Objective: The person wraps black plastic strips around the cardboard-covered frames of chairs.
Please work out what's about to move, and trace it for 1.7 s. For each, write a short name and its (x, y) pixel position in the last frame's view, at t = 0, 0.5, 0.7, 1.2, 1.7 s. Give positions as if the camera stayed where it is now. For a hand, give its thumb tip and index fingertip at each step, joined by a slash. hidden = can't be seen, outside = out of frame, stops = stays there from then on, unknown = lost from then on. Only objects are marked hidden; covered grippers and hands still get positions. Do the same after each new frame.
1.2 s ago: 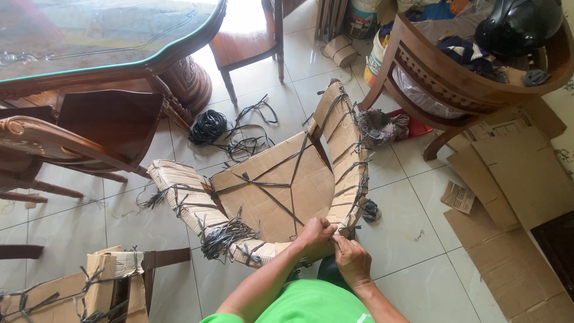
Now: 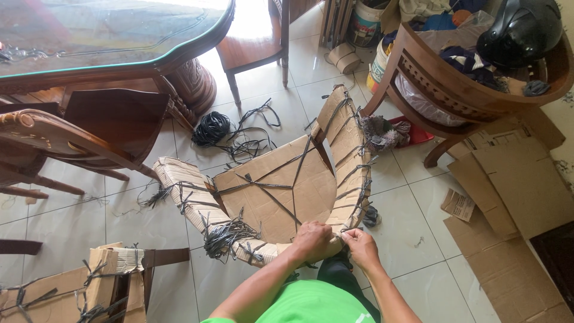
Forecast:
black plastic strip: (339, 235) (344, 241) (348, 243) (352, 246) (349, 235)
left hand: (330, 235)/(326, 240) (332, 234)/(327, 240) (340, 235)/(338, 239) (343, 241)/(343, 241) (342, 240)/(342, 242)
right hand: (344, 236)/(342, 239) (353, 247)/(353, 257) (354, 251)/(355, 260) (365, 256)/(364, 266) (360, 230)/(351, 233)

